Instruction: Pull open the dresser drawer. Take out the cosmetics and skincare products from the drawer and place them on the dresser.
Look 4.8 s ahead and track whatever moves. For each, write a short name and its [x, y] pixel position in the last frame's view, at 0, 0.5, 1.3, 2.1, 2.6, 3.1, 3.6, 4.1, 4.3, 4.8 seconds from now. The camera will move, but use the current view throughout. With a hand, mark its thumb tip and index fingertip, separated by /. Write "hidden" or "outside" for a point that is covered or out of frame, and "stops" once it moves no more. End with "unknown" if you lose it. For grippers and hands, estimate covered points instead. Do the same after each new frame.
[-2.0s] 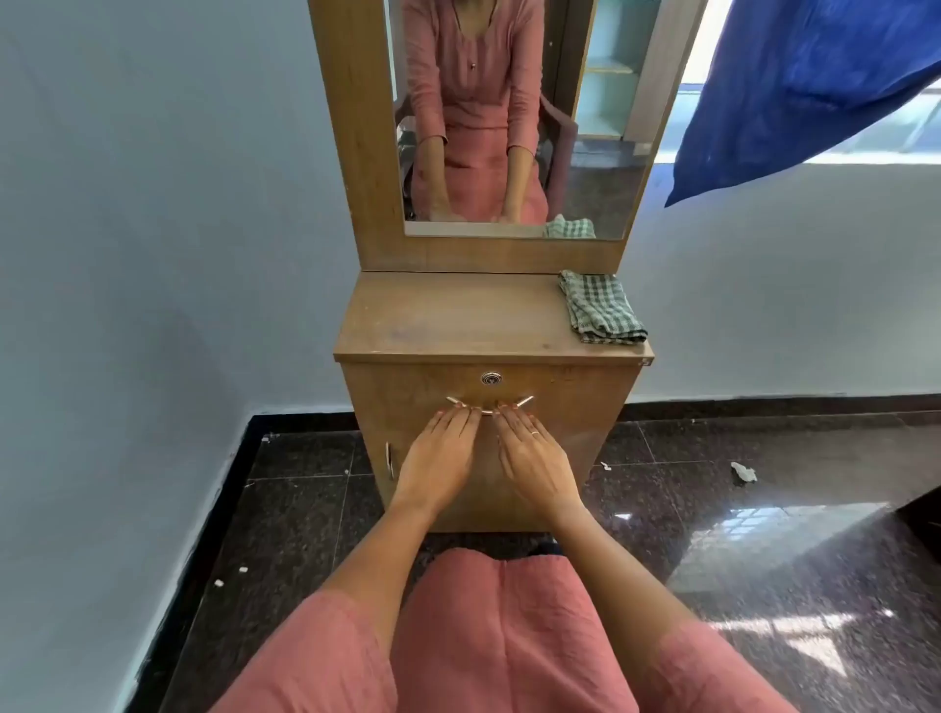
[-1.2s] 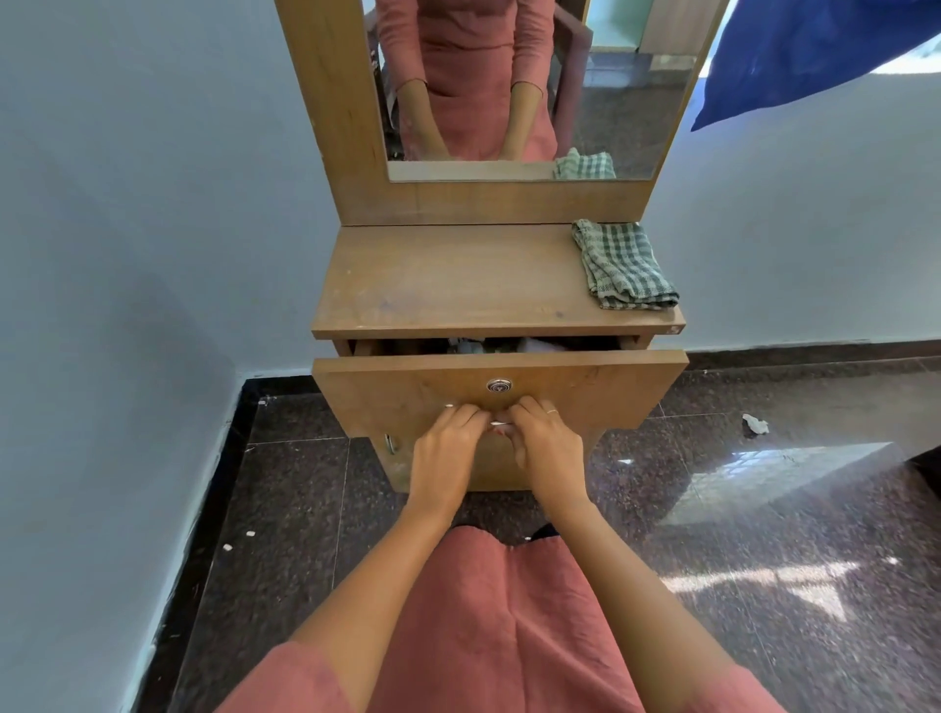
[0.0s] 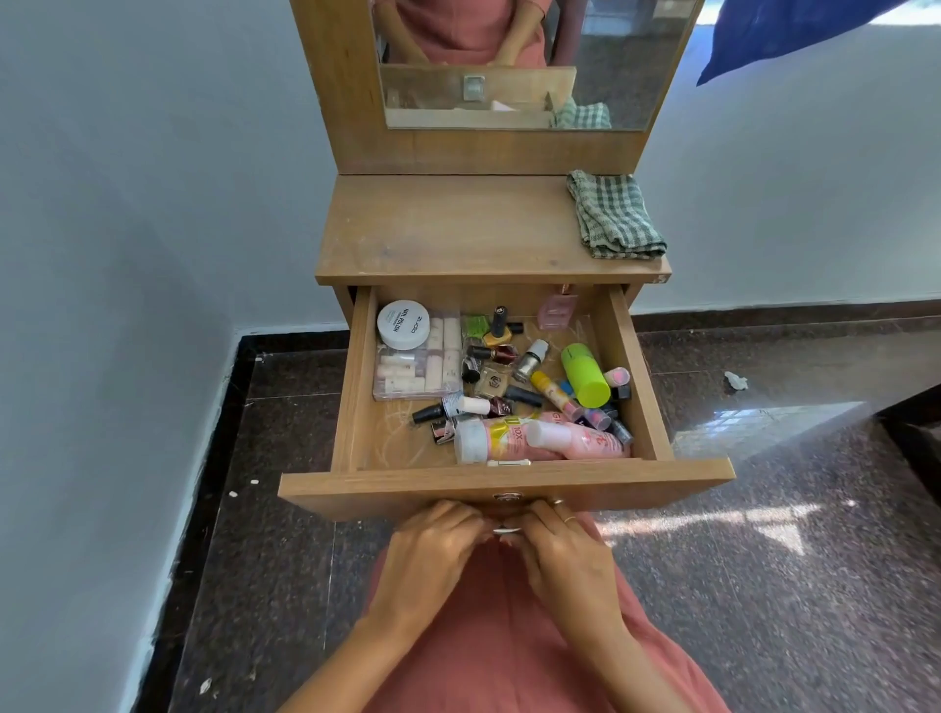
pink lotion tube with white cap: [518, 441] [518, 441] [518, 441] [520, 462] [518, 460] [514, 445] [498, 428] [464, 274] [468, 206] [481, 180]
small pink bottle with pale cap: [575, 440] [575, 440] [575, 440] [570, 455] [568, 451] [567, 434] [559, 398] [536, 251] [536, 177] [533, 165]
left hand: [486, 534]/[489, 539] [489, 566]/[497, 567] [502, 492]/[520, 477] [487, 471]/[486, 437] [487, 478]/[486, 431] [489, 453]/[486, 420] [445, 415]/[442, 395] [414, 270]/[419, 263] [421, 194]/[426, 190] [440, 163]/[444, 164]
right hand: [512, 534]/[513, 534] [511, 568]/[512, 567] [571, 460]/[561, 456] [573, 467]/[545, 438] [569, 471]/[555, 445] [562, 461]/[547, 427] [547, 407]/[546, 372] [529, 253]/[544, 231] [526, 178]/[547, 158] [526, 165]/[532, 147]

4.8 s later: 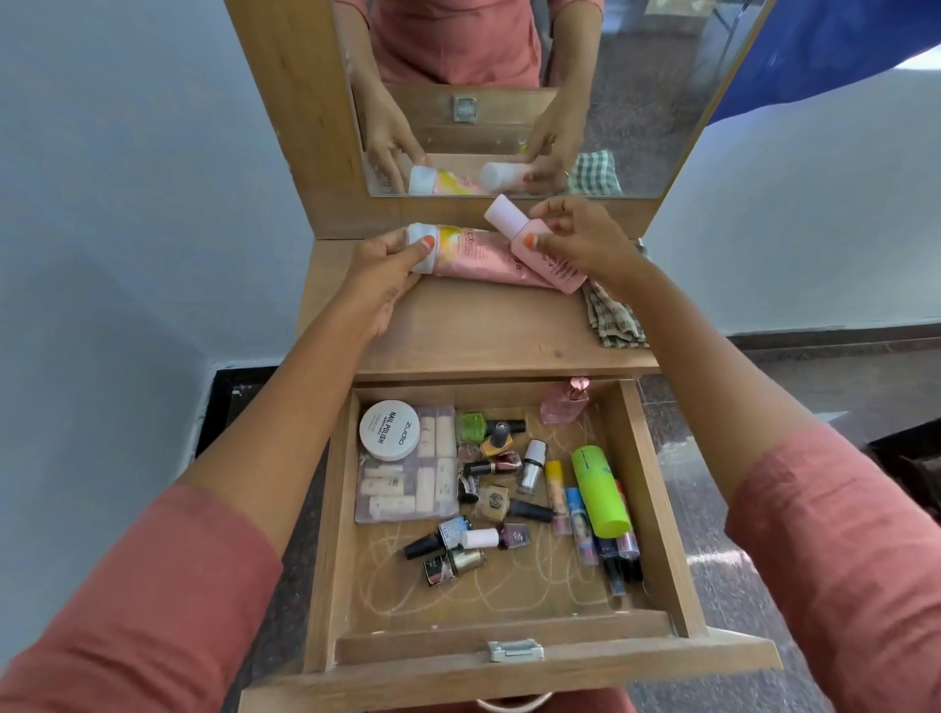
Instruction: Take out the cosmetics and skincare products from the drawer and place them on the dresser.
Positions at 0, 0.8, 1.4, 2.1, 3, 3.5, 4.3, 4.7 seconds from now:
pink lotion tube with white cap: [478, 254] [481, 253] [488, 261] [491, 291] stops
small pink bottle with pale cap: [537, 245] [523, 227] stops
pink glass perfume bottle: [565, 403] [565, 403] [565, 403] [565, 403] [567, 413] [575, 403] [547, 269] [542, 265]
lime green bottle: [600, 491] [600, 491] [600, 491] [597, 489] [595, 471] [642, 429] [590, 277] [584, 274]
left hand: [432, 240]/[435, 235] [458, 263]/[421, 214] [446, 286]/[430, 241] [527, 429]/[547, 401] [579, 424]/[574, 403] [593, 408]/[578, 377] [541, 265]/[548, 250] [529, 268]/[539, 233]
right hand: [528, 239]/[534, 214] [556, 243]/[528, 210] [566, 264]/[552, 223] [591, 501]/[594, 469] [601, 487]/[614, 464] [635, 431]/[646, 382] [593, 264]/[590, 227] [590, 261]/[587, 219]

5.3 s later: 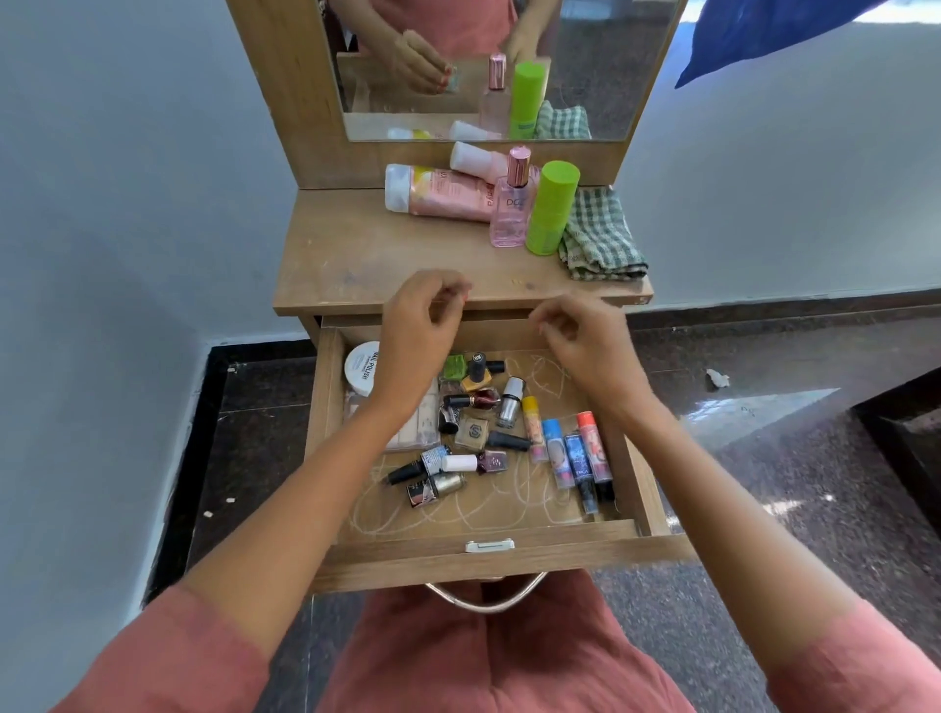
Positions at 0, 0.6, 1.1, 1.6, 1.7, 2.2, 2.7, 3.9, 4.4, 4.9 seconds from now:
green nail polish with black cap: [463, 368] [476, 362] [486, 358] [480, 340] [471, 321] [398, 258] [397, 251] [508, 237] stops
yellow nail polish with black cap: [476, 373] [478, 370] [505, 370] [515, 345] [509, 330] [431, 258] [419, 251] [531, 240] stops
left hand: [457, 296]/[467, 282] [466, 365]/[479, 362] [482, 360]/[491, 343] [484, 335]/[482, 300] [479, 314]/[473, 275] [403, 248]/[397, 217] [401, 244]/[392, 215] [506, 241]/[498, 226] [490, 278]/[482, 251] [406, 464]/[414, 451]
right hand: [546, 326]/[533, 320] [471, 373]/[469, 356] [513, 363]/[505, 344] [526, 334]/[515, 305] [520, 316]/[509, 283] [444, 247]/[429, 213] [426, 255]/[419, 209] [528, 268]/[526, 234] [542, 293]/[545, 266] [494, 462]/[481, 447]

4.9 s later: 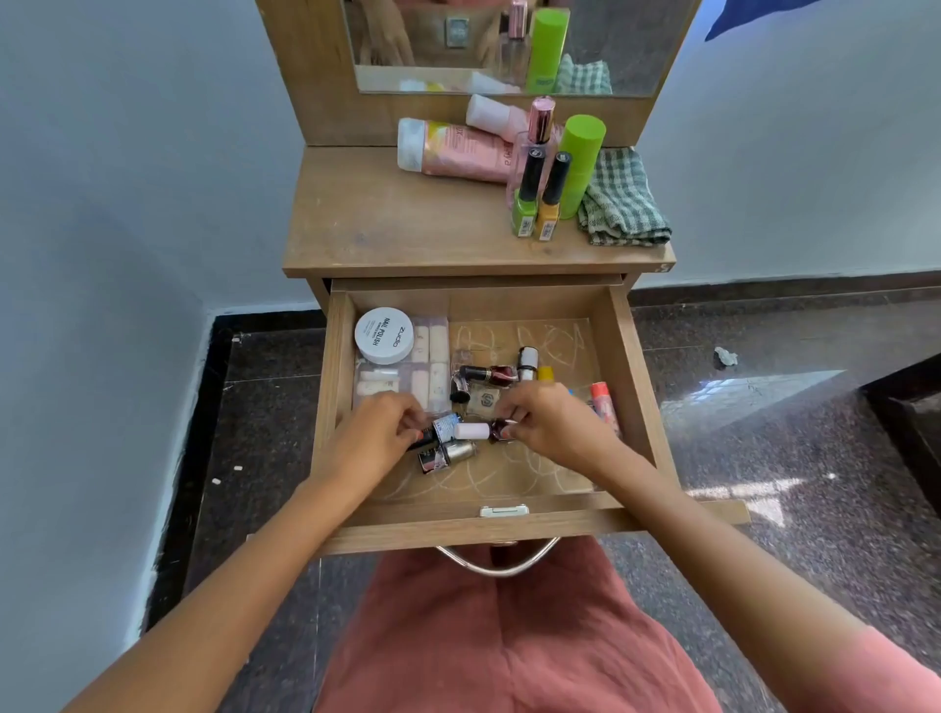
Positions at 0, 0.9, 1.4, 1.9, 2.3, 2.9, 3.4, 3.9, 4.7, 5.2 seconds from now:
pale blue nail polish with black cap: [434, 432] [444, 411] [415, 206] [408, 169] stops
dark nail polish with white cap: [487, 431] [503, 394] [458, 199] [432, 164] stops
gold nail polish with patterned cap: [447, 456] [447, 456] [447, 456] [447, 456] [447, 456] [447, 456] [459, 501] [455, 480] [439, 356] [440, 196]
bronze glitter nail polish: [460, 391] [460, 391] [460, 391] [460, 391] [460, 391] [460, 391] [460, 391] [460, 390] [461, 310] [478, 192]
left hand: [419, 430]/[426, 417] [442, 403]/[447, 388] [409, 172]/[403, 151] [406, 141]/[403, 124] [406, 204]/[409, 175] [461, 467]/[473, 456] [473, 486]/[478, 472] [478, 467]/[476, 456] [463, 350]/[453, 329] [456, 203]/[440, 173]
right hand: [507, 429]/[494, 414] [502, 387]/[505, 392] [461, 193]/[461, 175] [434, 155]/[431, 147] [468, 229]/[455, 205] [521, 376]/[508, 367] [488, 386]/[444, 370] [477, 369]/[441, 369] [459, 318]/[464, 290] [472, 195]/[483, 169]

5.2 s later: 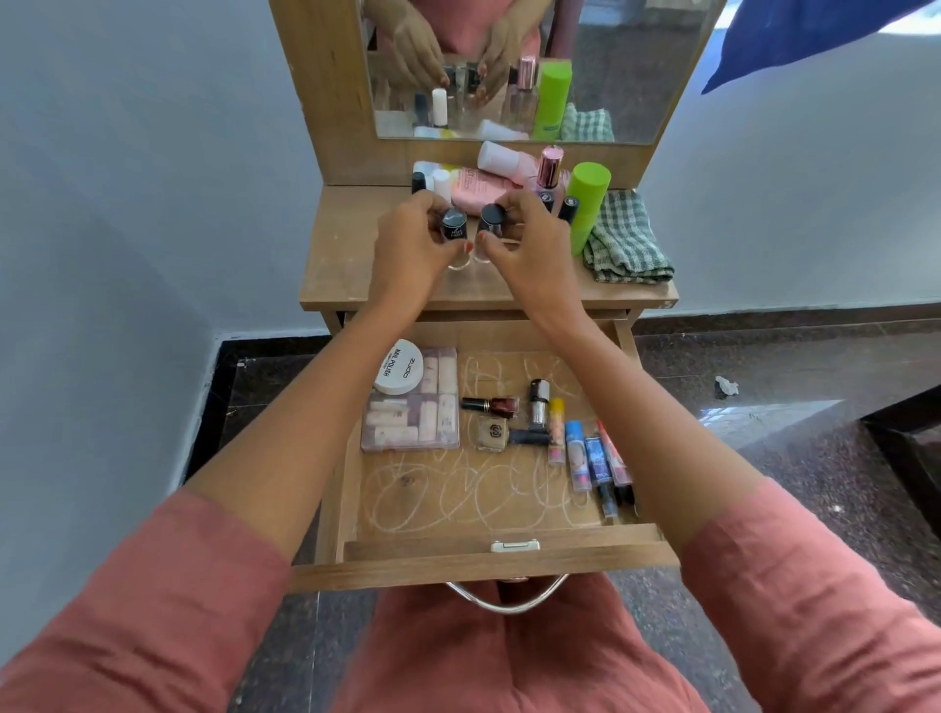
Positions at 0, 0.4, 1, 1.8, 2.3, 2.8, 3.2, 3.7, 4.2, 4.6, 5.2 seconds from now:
gold nail polish with patterned cap: [456, 238] [462, 224] [465, 208] stops
bronze glitter nail polish: [490, 232] [486, 221] [487, 207] stops
dark red nail polish: [491, 406] [491, 406] [491, 406] [491, 406] [496, 408] [499, 401] [499, 394] [483, 370] [448, 278] [425, 251] [424, 236]
silver nail polish: [540, 403] [540, 403] [540, 403] [540, 403] [532, 405] [532, 409] [532, 409] [540, 368] [506, 306] [466, 258] [451, 232]
left hand: [469, 243]/[454, 214] [462, 239]/[451, 215] [455, 236]/[459, 235] [471, 353]/[486, 349] [463, 392]/[478, 386] [470, 399]/[487, 379] [481, 389]/[487, 372] [483, 363]/[483, 346] [444, 256]/[446, 229] [424, 225]/[423, 203] [426, 255]/[417, 223]
right hand: [484, 236]/[495, 211] [490, 240]/[490, 221] [511, 235]/[502, 226] [535, 343]/[527, 343] [559, 423]/[526, 410] [538, 430]/[519, 414] [545, 412]/[524, 404] [536, 370]/[537, 354] [505, 307]/[502, 286] [454, 253]/[452, 239] [451, 243]/[452, 216]

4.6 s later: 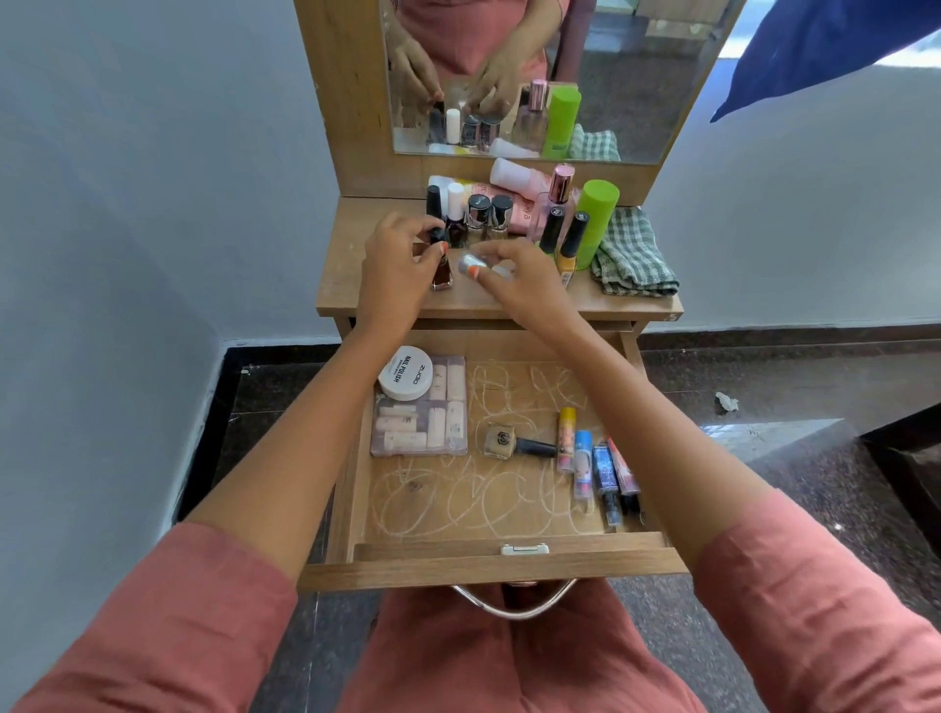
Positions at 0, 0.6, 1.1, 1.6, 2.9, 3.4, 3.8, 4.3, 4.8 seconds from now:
silver nail polish: [479, 268] [464, 243] stops
beige nail polish with black cap: [515, 442] [515, 442] [515, 442] [515, 442] [514, 416] [517, 298] [526, 248] [532, 232] [532, 239]
pink lip balm with yellow cap: [566, 440] [566, 440] [566, 440] [566, 440] [554, 441] [561, 359] [561, 307] [536, 272] [511, 259]
left hand: [439, 235]/[438, 214] [439, 265]/[431, 234] [422, 276]/[419, 236] [499, 402]/[517, 394] [515, 415]/[520, 400] [519, 293]/[513, 264] [523, 245]/[527, 229] [524, 246]/[528, 236] [500, 281]/[505, 255]
right hand: [468, 263]/[466, 250] [464, 254]/[465, 228] [484, 270]/[483, 241] [556, 388]/[548, 378] [561, 432]/[538, 423] [551, 363]/[552, 348] [549, 313]/[551, 302] [528, 274]/[530, 267] [507, 274]/[509, 257]

